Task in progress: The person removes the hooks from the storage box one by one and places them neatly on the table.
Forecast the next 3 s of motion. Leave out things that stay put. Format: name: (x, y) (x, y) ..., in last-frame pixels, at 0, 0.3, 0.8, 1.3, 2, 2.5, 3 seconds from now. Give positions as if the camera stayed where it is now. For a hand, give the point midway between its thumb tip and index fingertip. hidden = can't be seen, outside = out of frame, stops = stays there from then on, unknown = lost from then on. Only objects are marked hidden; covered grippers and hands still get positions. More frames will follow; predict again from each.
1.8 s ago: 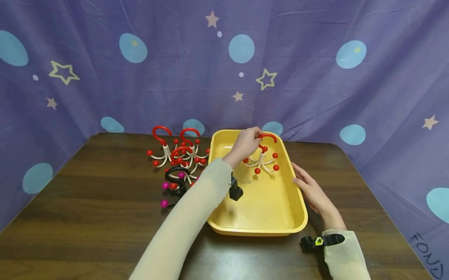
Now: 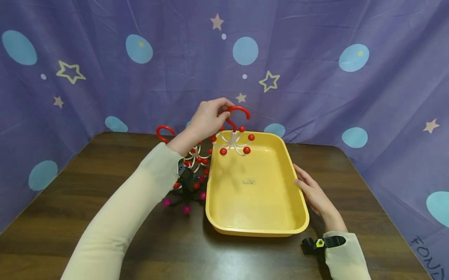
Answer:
red and white multi-prong hook: (234, 135) (223, 132) (201, 128) (167, 132) (152, 154) (152, 163) (155, 169)
left hand: (228, 111) (215, 108) (189, 99) (150, 102) (137, 129) (136, 140) (137, 149)

